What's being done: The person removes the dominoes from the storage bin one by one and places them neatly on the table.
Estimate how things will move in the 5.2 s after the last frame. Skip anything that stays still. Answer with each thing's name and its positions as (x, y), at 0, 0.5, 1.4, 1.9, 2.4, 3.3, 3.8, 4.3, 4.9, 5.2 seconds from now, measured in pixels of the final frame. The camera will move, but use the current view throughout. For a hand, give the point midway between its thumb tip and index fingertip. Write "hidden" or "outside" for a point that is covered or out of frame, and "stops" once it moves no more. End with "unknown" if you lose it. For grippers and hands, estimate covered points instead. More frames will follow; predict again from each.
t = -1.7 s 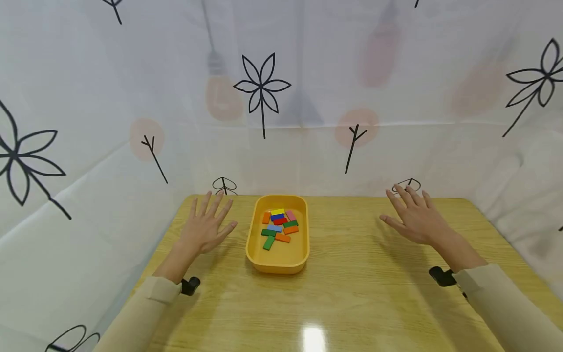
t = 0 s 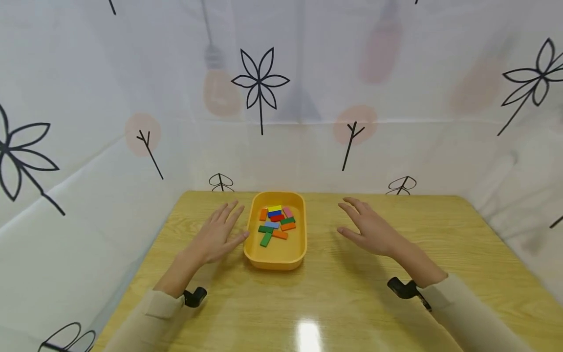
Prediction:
orange domino: (280, 234) (280, 234) (280, 234) (280, 234) (280, 234) (273, 233) (269, 235) (266, 238) stops
left hand: (253, 219) (260, 225) (266, 235) stops
right hand: (346, 216) (332, 220) (304, 225) (294, 227) (283, 232) (283, 238) (278, 242) (274, 240) stops

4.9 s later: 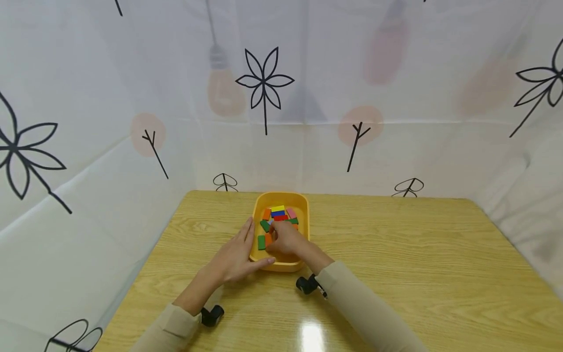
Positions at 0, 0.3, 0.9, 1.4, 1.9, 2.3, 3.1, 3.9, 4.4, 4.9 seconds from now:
orange domino: (269, 240) (269, 240) (269, 239) (273, 234) (280, 233) (287, 229) (300, 227) (314, 224) (325, 219) (332, 216)
right hand: (275, 244) (274, 244) (275, 245) (277, 239) (285, 237) (292, 234) (305, 232) (320, 227) (332, 222) (339, 218)

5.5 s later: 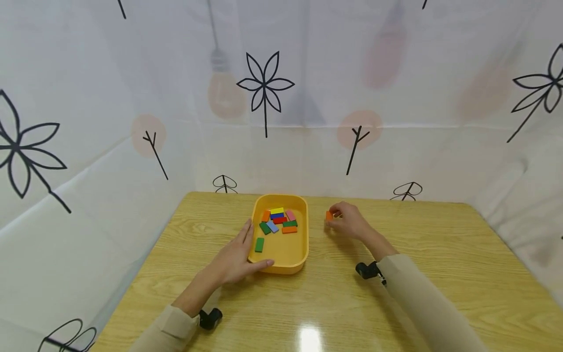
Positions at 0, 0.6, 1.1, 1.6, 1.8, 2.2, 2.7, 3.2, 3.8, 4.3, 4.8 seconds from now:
right hand: (336, 219) (329, 219) (327, 220) (327, 220) (328, 219) (334, 221) (337, 222) (333, 225) (320, 230) (306, 236) (288, 239)

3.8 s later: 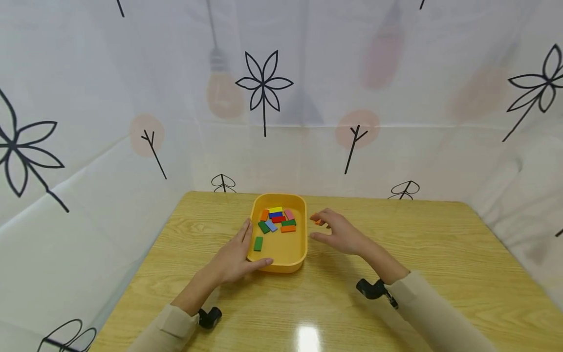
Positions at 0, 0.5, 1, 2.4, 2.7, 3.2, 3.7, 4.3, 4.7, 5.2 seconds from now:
green domino: (258, 243) (258, 243) (258, 243) (258, 243) (258, 243) (259, 243) (261, 238) (268, 235) (273, 233) (282, 233)
right hand: (319, 229) (305, 235) (287, 238) (264, 245) (264, 248) (263, 248) (264, 242) (271, 238) (276, 238) (286, 237)

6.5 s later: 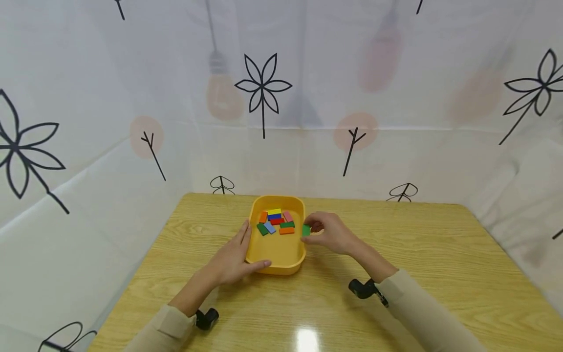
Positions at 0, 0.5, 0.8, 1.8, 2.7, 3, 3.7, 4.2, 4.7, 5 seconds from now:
green domino: (306, 231) (316, 229) (322, 229) (332, 222) (326, 220) stops
right hand: (310, 234) (321, 232) (327, 231) (338, 224) (332, 221) (332, 221) (335, 219) (335, 218) (330, 221) (325, 222)

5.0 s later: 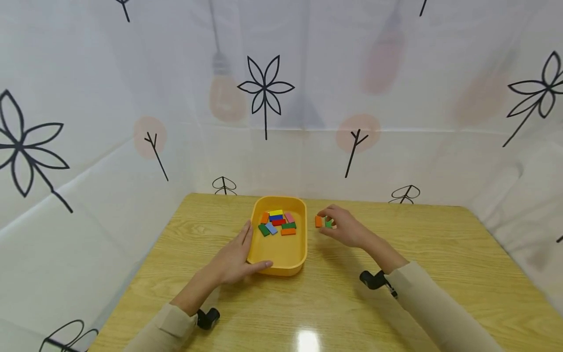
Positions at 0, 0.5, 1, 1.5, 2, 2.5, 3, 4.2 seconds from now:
right hand: (326, 224) (312, 228) (299, 234) (290, 240) (276, 237) (274, 232) (271, 231) (269, 235)

